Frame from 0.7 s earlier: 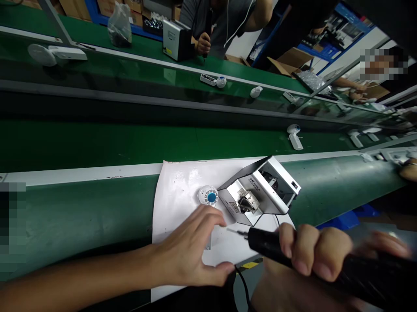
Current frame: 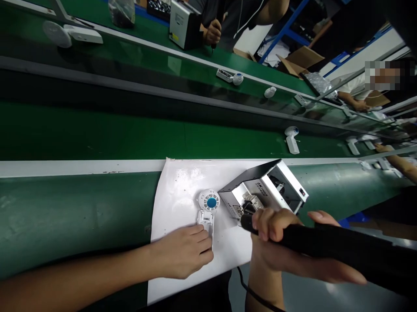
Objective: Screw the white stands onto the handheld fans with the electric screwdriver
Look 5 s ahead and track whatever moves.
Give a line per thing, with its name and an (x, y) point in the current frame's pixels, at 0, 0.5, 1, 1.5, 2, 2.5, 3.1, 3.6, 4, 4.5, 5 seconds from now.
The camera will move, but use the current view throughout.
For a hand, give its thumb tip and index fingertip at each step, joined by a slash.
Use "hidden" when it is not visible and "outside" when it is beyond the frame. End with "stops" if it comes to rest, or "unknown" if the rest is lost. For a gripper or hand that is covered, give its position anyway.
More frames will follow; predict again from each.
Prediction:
black electric screwdriver: (332, 250) (273, 225) (253, 211) (343, 240) (297, 239) (274, 227) (345, 254) (292, 264) (259, 234) (330, 268) (365, 282)
white handheld fan with blue center: (207, 214) (206, 212) (205, 211) (207, 214) (206, 215) (207, 214) (207, 214) (204, 214) (204, 214) (203, 215) (126, 136)
left hand: (205, 261)/(203, 257) (205, 260)/(204, 257) (203, 262)/(203, 258) (205, 263)/(201, 260) (205, 263)/(203, 258) (205, 264)/(204, 258) (204, 260)/(201, 258) (205, 259)/(204, 257) (204, 260)/(202, 257) (204, 256)/(201, 254) (154, 153)/(149, 152)
right hand: (371, 290)/(312, 216) (272, 249)/(244, 206) (241, 230)/(231, 197) (363, 255)/(325, 208) (289, 256)/(266, 210) (256, 233)/(244, 209) (357, 271)/(326, 219) (292, 293)/(259, 232) (252, 247)/(240, 219) outside/(313, 240) unknown

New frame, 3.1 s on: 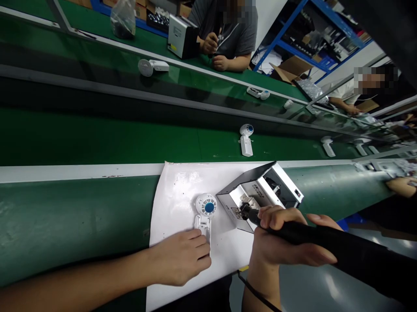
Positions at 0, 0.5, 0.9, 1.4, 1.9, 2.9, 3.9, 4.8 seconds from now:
black electric screwdriver: (332, 248) (284, 259) (254, 233) (319, 263) (353, 275) outside (383, 301) (350, 253)
white handheld fan with blue center: (205, 217) (202, 217) (202, 216) (201, 217) (125, 142) (86, 141) stops
white handheld fan with blue center: (246, 140) (246, 140) (246, 140) (246, 140) (246, 140) (203, 193) (207, 201) (200, 208)
left hand: (203, 264)/(200, 262) (204, 263)/(203, 260) (203, 264)/(201, 261) (202, 259)/(200, 258) (152, 158)/(148, 157) (192, 225)/(197, 228) (240, 257)/(231, 254) (202, 250)/(196, 246)
right hand: (343, 263)/(314, 216) (285, 288)/(254, 231) (248, 246)/(236, 219) (370, 311)/(303, 236) unknown

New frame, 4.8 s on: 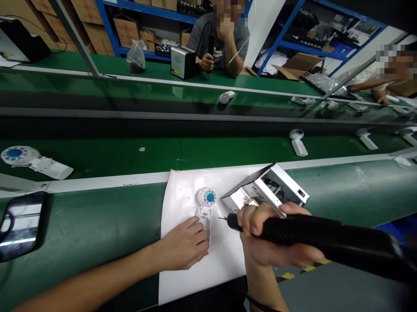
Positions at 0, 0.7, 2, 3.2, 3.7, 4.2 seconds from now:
black electric screwdriver: (319, 238) (255, 211) (270, 225) (325, 249) (321, 231) (320, 224)
white handheld fan with blue center: (204, 211) (204, 212) (200, 210) (179, 180) (144, 151) (144, 151)
left hand: (208, 252)/(203, 247) (209, 257)/(205, 253) (209, 258)/(206, 251) (191, 210)/(189, 210) (198, 213)/(198, 203) (228, 260)/(236, 247)
right hand: (339, 267)/(285, 211) (247, 217)/(239, 199) (288, 248)/(254, 207) (309, 266)/(283, 210) unknown

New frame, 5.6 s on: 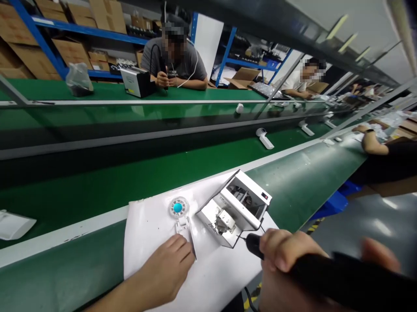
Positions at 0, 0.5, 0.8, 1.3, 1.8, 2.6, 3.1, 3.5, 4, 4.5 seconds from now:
black electric screwdriver: (329, 277) (254, 242) (218, 234) (205, 224) (207, 234) (224, 233) (216, 219) (244, 248) (234, 248) (212, 241)
white handheld fan with blue center: (182, 222) (182, 230) stops
left hand: (188, 264)/(188, 269) (193, 284)/(191, 280) (193, 287)/(195, 279) (194, 288)/(195, 280) (193, 289)/(194, 282) (194, 289)/(193, 281) (195, 291)/(193, 282) (193, 289)/(191, 282) (193, 288)/(192, 281) (193, 287)/(194, 281)
right hand: outside/(315, 246) (263, 271)/(239, 220) (232, 262)/(202, 218) (189, 240)/(189, 214) (194, 262)/(191, 214) (226, 254)/(211, 217) (202, 227)/(200, 213) (255, 269)/(238, 221) (263, 289)/(222, 230) (203, 257)/(198, 226)

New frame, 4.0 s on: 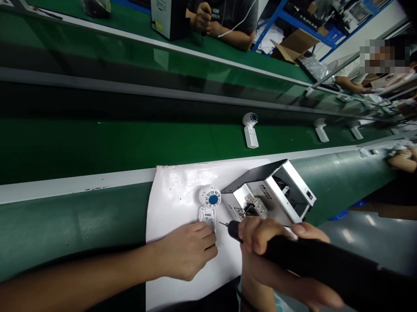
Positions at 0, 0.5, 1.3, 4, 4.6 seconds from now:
black electric screwdriver: (323, 263) (284, 243) (344, 277) (384, 292) (370, 281)
white handheld fan with blue center: (208, 209) (209, 209) (209, 209) outside outside
white handheld fan with blue center: (250, 130) (250, 130) (250, 130) (151, 121) (201, 177)
left hand: (209, 258)/(208, 252) (210, 258)/(210, 253) (208, 258)/(207, 253) (158, 158)/(156, 151) (212, 217)/(202, 217)
right hand: outside/(303, 234) (269, 257)/(253, 217) (397, 311)/(358, 249) outside/(372, 261) outside/(332, 243)

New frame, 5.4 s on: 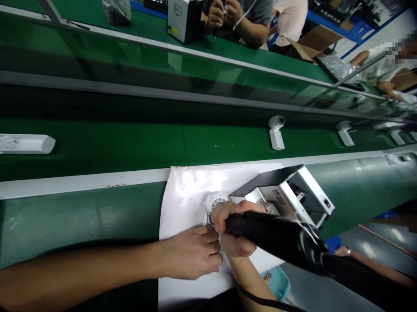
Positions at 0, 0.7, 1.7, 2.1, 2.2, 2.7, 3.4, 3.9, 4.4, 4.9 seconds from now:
black electric screwdriver: (274, 236) (367, 271) (290, 235) outside outside outside (321, 250) (270, 224) (317, 242) (375, 264)
white handheld fan with blue center: (214, 213) (214, 216) (214, 216) (175, 158) (152, 141) (59, 140) stops
white handheld fan with blue center: (276, 133) (276, 133) (276, 133) (276, 133) (276, 133) (234, 134) (211, 211) stops
left hand: (218, 270)/(214, 259) (217, 266)/(208, 262) (217, 269)/(211, 261) (195, 181)/(191, 182) (180, 158)/(176, 160) (225, 152)/(227, 144) (208, 260)/(207, 254) (207, 260)/(207, 255) (205, 261)/(206, 256) (205, 260)/(203, 258)
right hand: (249, 256)/(234, 211) outside/(360, 239) (266, 237)/(256, 211) outside/(385, 256) (398, 293)/(357, 241) outside/(359, 271) (340, 279)/(288, 218) (244, 231)/(237, 202) unknown

